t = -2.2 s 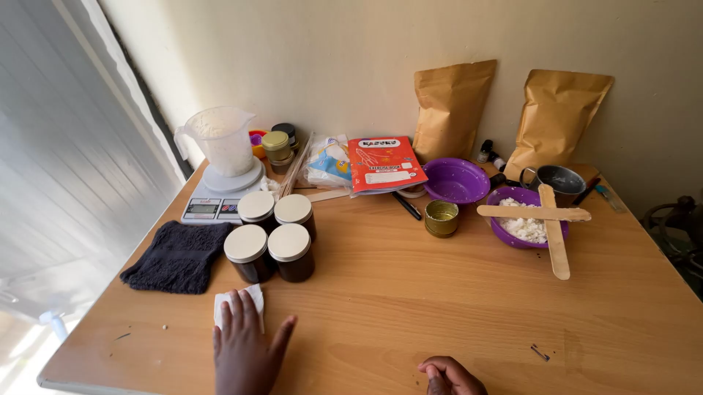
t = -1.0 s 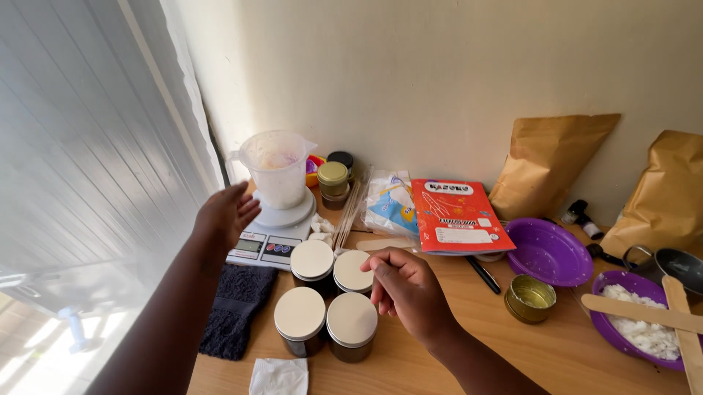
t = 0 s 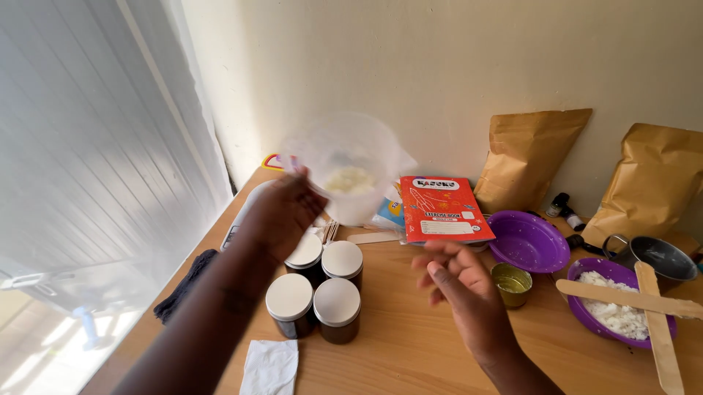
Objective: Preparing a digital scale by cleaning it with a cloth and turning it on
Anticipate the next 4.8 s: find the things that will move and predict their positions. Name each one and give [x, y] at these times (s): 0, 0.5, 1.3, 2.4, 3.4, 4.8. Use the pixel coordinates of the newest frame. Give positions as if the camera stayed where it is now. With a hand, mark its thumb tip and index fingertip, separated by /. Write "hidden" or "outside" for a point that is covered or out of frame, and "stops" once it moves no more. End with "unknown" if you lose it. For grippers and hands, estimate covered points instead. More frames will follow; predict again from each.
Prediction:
clear plastic measuring jug: [349, 170] [445, 269] [439, 243] stops
white digital kitchen scale: [246, 214] [246, 214] [246, 214] [268, 211] [243, 193] [250, 186]
small crumpled white tissue wad: [314, 221] [314, 221] [314, 221] [314, 221] [308, 219] [226, 182]
left hand: [305, 172]/[303, 177] [414, 267]/[412, 279] [240, 173]/[252, 180] [190, 182]/[228, 209] [204, 199]/[218, 194] [229, 192]/[235, 183]
right hand: [435, 268]/[428, 249] [451, 307]/[476, 263] [352, 270]/[340, 251] [292, 200]/[319, 203] [308, 224]/[303, 222] [227, 182]/[223, 175]

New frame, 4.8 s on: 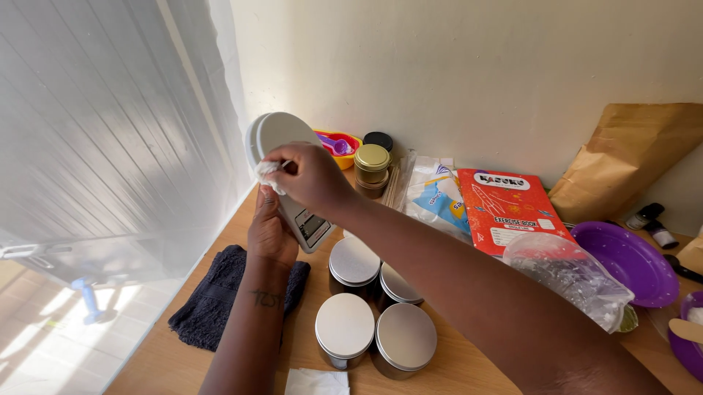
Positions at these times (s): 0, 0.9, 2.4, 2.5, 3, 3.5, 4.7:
white digital kitchen scale: [289, 176] [279, 175] [267, 169] [264, 170] [261, 169] [229, 152] outside
small crumpled white tissue wad: [269, 174] [317, 200] [309, 182] [304, 204] [305, 193] [340, 226] [340, 226]
left hand: [265, 183]/[269, 170] [242, 188]/[251, 174] [229, 192]/[237, 179] [227, 193]/[236, 178] [224, 191]/[227, 178] [189, 179]/[191, 164] outside
right hand: [269, 173]/[263, 163] [321, 192]/[313, 188] [319, 180]/[300, 180] [315, 197]/[298, 208] [315, 191]/[300, 191] [370, 195]/[334, 190] outside

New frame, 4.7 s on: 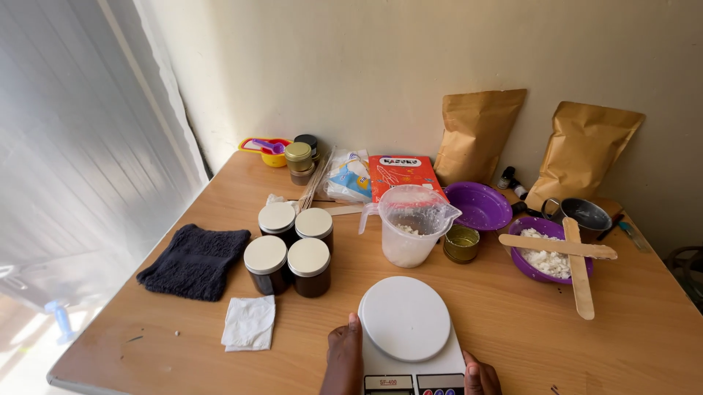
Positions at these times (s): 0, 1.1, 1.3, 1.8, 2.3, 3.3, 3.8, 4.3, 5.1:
folded white paper towel: [249, 323] [464, 359] [516, 367] [501, 364] [476, 361] [496, 315] stops
dark navy washcloth: [196, 261] [196, 261] [196, 261] [196, 261] [196, 261] [192, 249] [153, 265] [438, 347] [411, 325]
left hand: [352, 315]/[363, 333] outside/[409, 375] outside/[351, 336] outside/[344, 336] [211, 341]/[219, 355] [191, 270]/[189, 274] [127, 229]/[129, 224] [411, 299]/[411, 297] [363, 352]/[345, 310]

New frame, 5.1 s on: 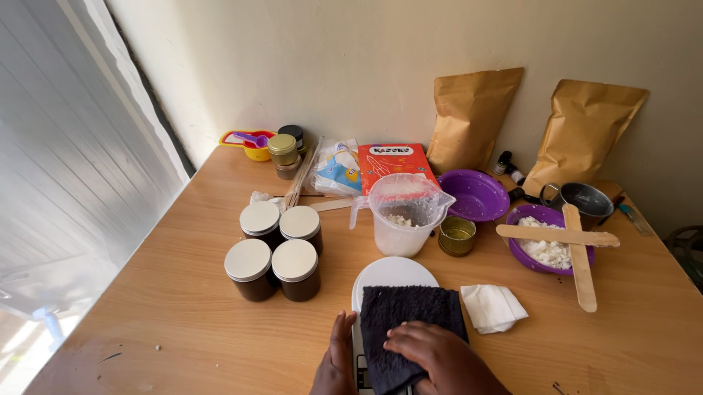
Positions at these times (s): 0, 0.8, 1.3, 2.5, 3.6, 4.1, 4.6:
dark navy washcloth: [409, 327] [461, 372] [459, 367] [398, 365] [400, 372] [222, 378] [151, 255]
left hand: [360, 356]/[339, 314] outside/[344, 317] outside/[344, 319] [351, 360]/[349, 323] outside/[341, 371] outside/[143, 387] [119, 265]/[100, 279]
right hand: [424, 384]/[385, 345] [493, 392]/[460, 353] outside/[455, 362] outside/[368, 394] [382, 374]/[375, 342] outside outside

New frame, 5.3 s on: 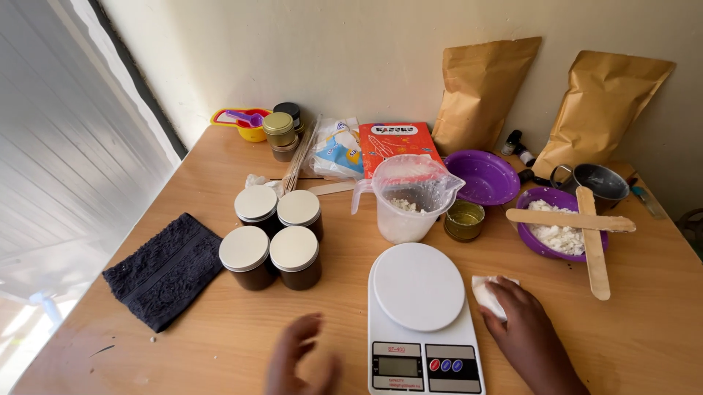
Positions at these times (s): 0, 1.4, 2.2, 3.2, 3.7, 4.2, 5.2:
folded white paper towel: [492, 293] [434, 392] hidden [464, 381] [456, 356] [407, 357] [419, 370]
left hand: [332, 355]/[320, 321] [441, 393]/[371, 309] [439, 394]/[371, 310] outside/[385, 333] outside/[371, 312] [418, 394]/[363, 315] outside/[357, 313]
right hand: [490, 311]/[487, 283] [454, 392]/[428, 385] [435, 366]/[427, 351] [466, 370]/[453, 348] [454, 353]/[443, 339] [422, 373]/[402, 350] [428, 366]/[421, 318]

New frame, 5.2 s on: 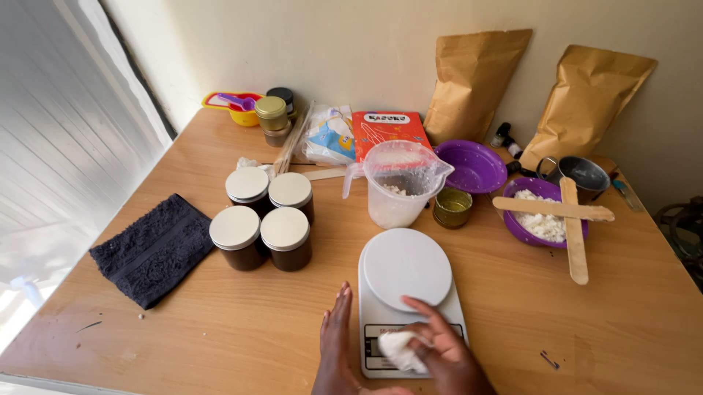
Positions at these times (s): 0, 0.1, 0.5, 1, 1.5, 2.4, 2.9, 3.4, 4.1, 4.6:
folded white paper towel: [403, 349] [421, 338] [427, 335] [372, 341] [367, 358] [409, 352] [411, 361] [394, 368] [387, 366] [371, 375]
left hand: [406, 385]/[344, 293] [371, 355]/[331, 294] [354, 365]/[346, 301] [341, 359]/[328, 298] [339, 360]/[327, 296] [355, 355]/[345, 301] [373, 388]/[378, 298] [369, 391]/[371, 303] outside/[372, 306] [371, 389]/[373, 307]
right hand: [412, 346]/[407, 301] [429, 332]/[424, 295] [426, 339]/[424, 309] [355, 385]/[365, 339] [362, 386]/[354, 370] [409, 362]/[407, 354] [416, 374]/[404, 364] [396, 374]/[391, 374] [384, 366]/[376, 347] [392, 375]/[367, 372]

